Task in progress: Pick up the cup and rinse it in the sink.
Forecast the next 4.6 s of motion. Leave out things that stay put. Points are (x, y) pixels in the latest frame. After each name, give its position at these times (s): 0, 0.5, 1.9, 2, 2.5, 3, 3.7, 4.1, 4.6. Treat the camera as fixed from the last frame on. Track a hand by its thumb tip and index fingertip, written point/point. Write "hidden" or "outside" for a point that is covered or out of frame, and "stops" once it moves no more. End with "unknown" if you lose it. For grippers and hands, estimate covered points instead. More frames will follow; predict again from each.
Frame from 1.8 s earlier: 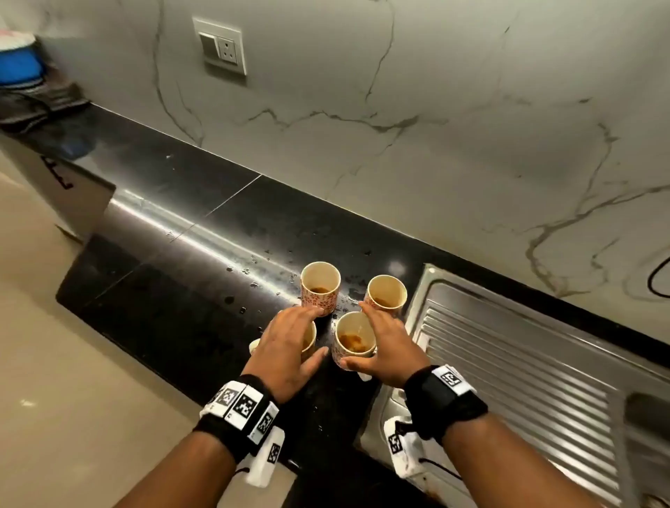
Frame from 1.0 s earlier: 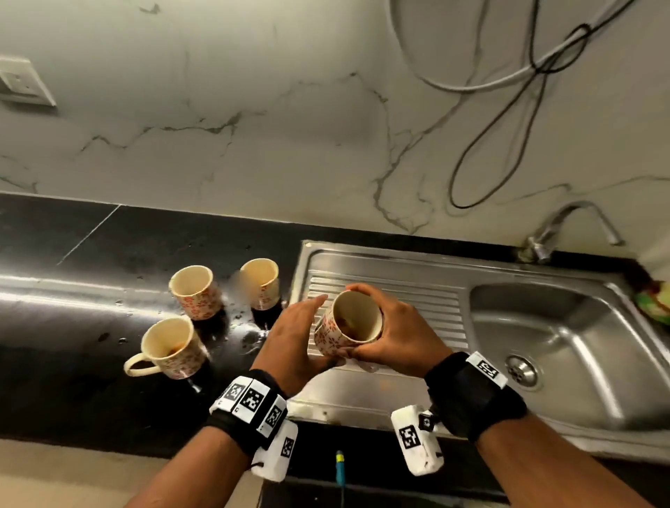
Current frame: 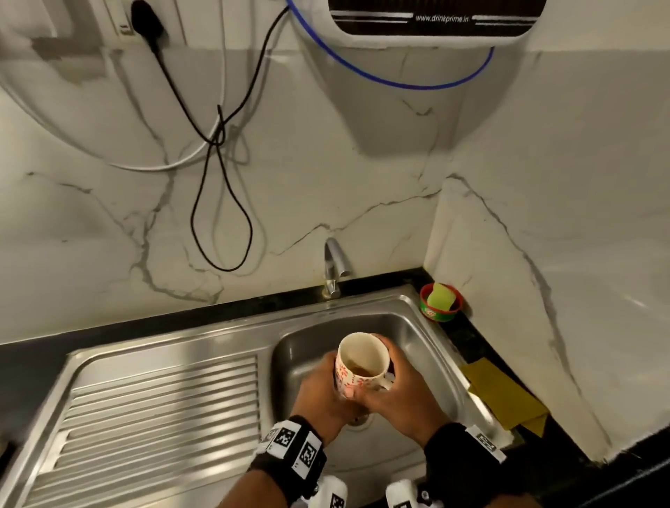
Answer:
white mug with red flower pattern: (361, 366) (371, 323) (349, 302) (349, 301) (340, 299) (337, 301) (340, 301) (350, 303) (335, 305)
left hand: (371, 413)/(353, 364) (335, 325)/(335, 309) (329, 293)/(322, 290) (326, 299)/(326, 301) (345, 313)/(328, 302) (355, 319)/(335, 294) (351, 296)/(326, 285) (364, 311)/(339, 284) (350, 322)/(334, 302)
right hand: (349, 396)/(365, 340) (359, 338)/(374, 304) (340, 317)/(347, 288) (343, 311)/(351, 287) (342, 299)/(347, 282) (327, 314)/(332, 308) (355, 291)/(335, 301) (353, 304)/(339, 309) (324, 313)/(331, 317)

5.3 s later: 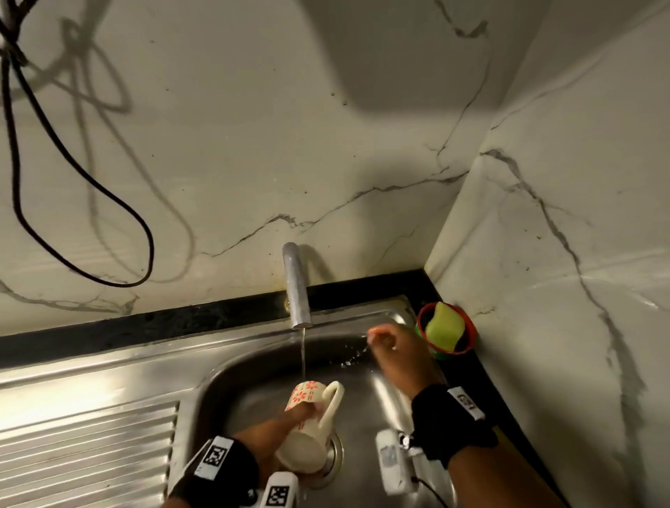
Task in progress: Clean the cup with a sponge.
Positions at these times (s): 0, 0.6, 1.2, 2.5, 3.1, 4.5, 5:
white mug with red flower pattern: (309, 424) (326, 398) (334, 405) (263, 446) (279, 447) (307, 455) (304, 457)
left hand: (326, 418)/(320, 439) (345, 440)/(314, 385) (352, 448)/(326, 383) (275, 494)/(262, 406) (286, 496)/(283, 407) (328, 502)/(302, 423) outside/(302, 436)
right hand: (382, 336)/(379, 333) (433, 321)/(442, 318) (431, 328)/(436, 318) (293, 469)/(279, 444) (251, 490)/(260, 453) (320, 459)/(286, 446) (318, 395)/(282, 441)

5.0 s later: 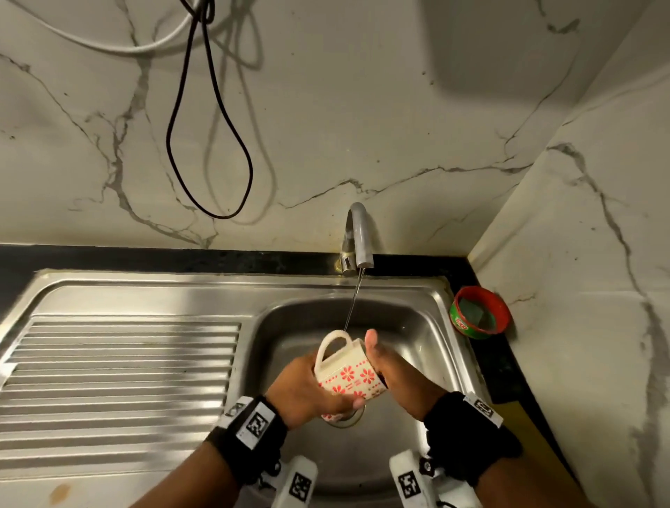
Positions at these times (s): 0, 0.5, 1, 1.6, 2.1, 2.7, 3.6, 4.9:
white mug with red flower pattern: (349, 375) (352, 365) (336, 358) (332, 341) (335, 342) (342, 341) (325, 347) (312, 341)
yellow and green sponge: hidden hidden hidden (349, 343) (357, 309) (377, 312) (345, 316) (341, 341)
left hand: (356, 417)/(348, 360) (349, 391)/(348, 334) (348, 361)/(350, 355) (324, 319)/(354, 341) (324, 324)/(357, 344) (312, 321)/(349, 330) (324, 326)/(344, 328) (291, 317)/(330, 320)
right hand: (374, 321)/(333, 358) (374, 313)/(336, 342) (350, 327)/(343, 337) (348, 364)/(342, 338) (352, 329)/(347, 298) (377, 327)/(376, 306) (350, 348)/(347, 315) (353, 364)/(346, 342)

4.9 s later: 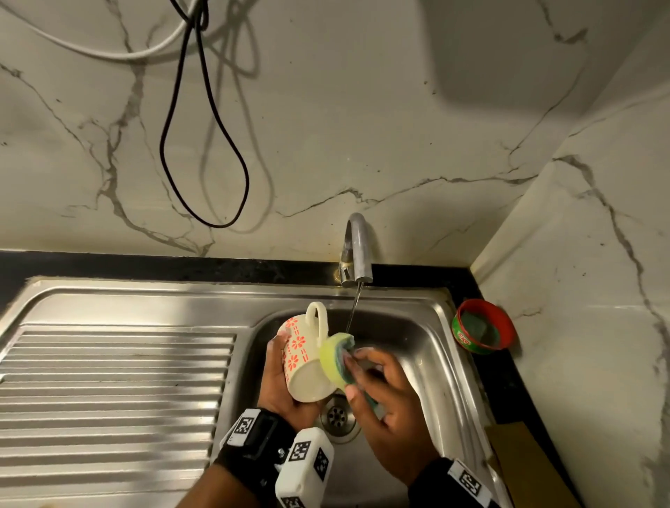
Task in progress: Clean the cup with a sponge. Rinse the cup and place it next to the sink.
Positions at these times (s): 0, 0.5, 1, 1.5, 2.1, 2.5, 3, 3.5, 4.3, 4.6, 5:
white mug with red flower pattern: (308, 356) (307, 357) (303, 353) (315, 373) (339, 388) (359, 407) (388, 376) (360, 323) (344, 348) (327, 312) (346, 316)
yellow and green sponge: (338, 359) (328, 346) (333, 354) (341, 346) (407, 330) (444, 322) (485, 312) (487, 323) stops
left hand: (287, 331)/(328, 334) (291, 329)/(338, 346) (290, 329)/(334, 345) (333, 359)/(327, 352) (354, 428)/(351, 366) (376, 441)/(375, 383) (407, 409)/(389, 349) (370, 350)/(355, 309) (347, 333)/(344, 313) (351, 301)/(340, 315) (328, 300)/(352, 314)
right hand: (351, 383)/(343, 359) (333, 387)/(321, 364) (342, 374)/(333, 356) (350, 362)/(340, 347) (340, 402)/(333, 397) (360, 413)/(353, 410) (496, 322)/(495, 312) (354, 324)/(346, 332) (325, 307)/(321, 309) (332, 305)/(322, 294) (340, 315)/(344, 290)

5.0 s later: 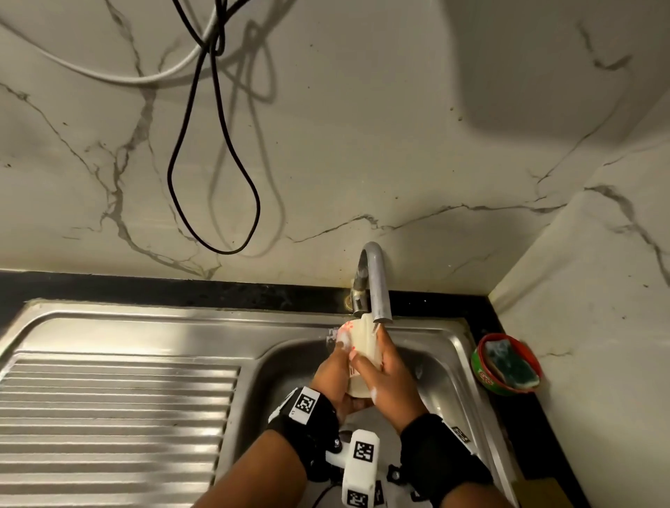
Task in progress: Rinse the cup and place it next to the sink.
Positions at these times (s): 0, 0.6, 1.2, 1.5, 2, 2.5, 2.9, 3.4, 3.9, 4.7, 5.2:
white mug with red flower pattern: (359, 354) (346, 361) (367, 350) (361, 359) (358, 343) (369, 351) (343, 352) (356, 369) (351, 361) (347, 369) (342, 361)
left hand: (340, 335)/(365, 349) (347, 329)/(339, 359) (382, 335)/(349, 332) (377, 365)/(348, 333) (373, 377)/(342, 317) (371, 405)/(362, 357) (345, 325)/(357, 341) (362, 351)/(363, 351) (368, 394)/(346, 345) (326, 345)/(362, 371) (330, 342)/(337, 356)
right hand: (353, 354)/(358, 326) (345, 316)/(343, 338) (380, 338)/(371, 331) (360, 390)/(365, 330) (367, 373)/(368, 326) (361, 363)/(386, 324) (350, 377)/(356, 330) (360, 358)/(368, 343) (356, 374)/(361, 379) (347, 359)/(347, 350) (348, 348)/(345, 349)

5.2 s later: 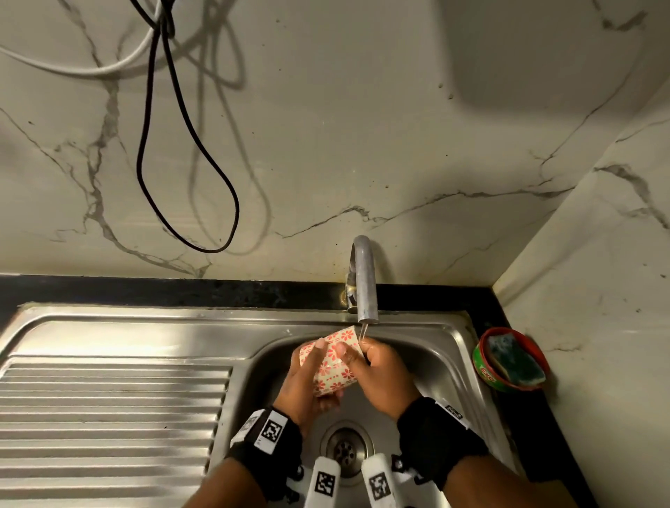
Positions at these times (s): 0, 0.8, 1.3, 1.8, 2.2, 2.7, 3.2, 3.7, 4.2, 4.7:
white mug with red flower pattern: (333, 361) (334, 364) (347, 378) (337, 369) (332, 362) (330, 364) (336, 369) (349, 378) (373, 348) (367, 352)
left hand: (320, 342)/(330, 355) (322, 342)/(335, 354) (341, 349)/(352, 379) (315, 345)/(353, 380) (307, 337)/(344, 351) (302, 341)/(342, 350) (323, 349)/(328, 341) (327, 349)/(346, 359) (351, 353)/(364, 362) (335, 338)/(357, 353)
right hand: (338, 348)/(336, 348) (343, 346)/(337, 351) (352, 330)/(336, 358) (317, 360)/(321, 372) (331, 385)/(328, 364) (325, 404)/(323, 377) (345, 336)/(335, 355) (352, 329)/(349, 347) (347, 384)/(369, 325) (345, 382)/(370, 331)

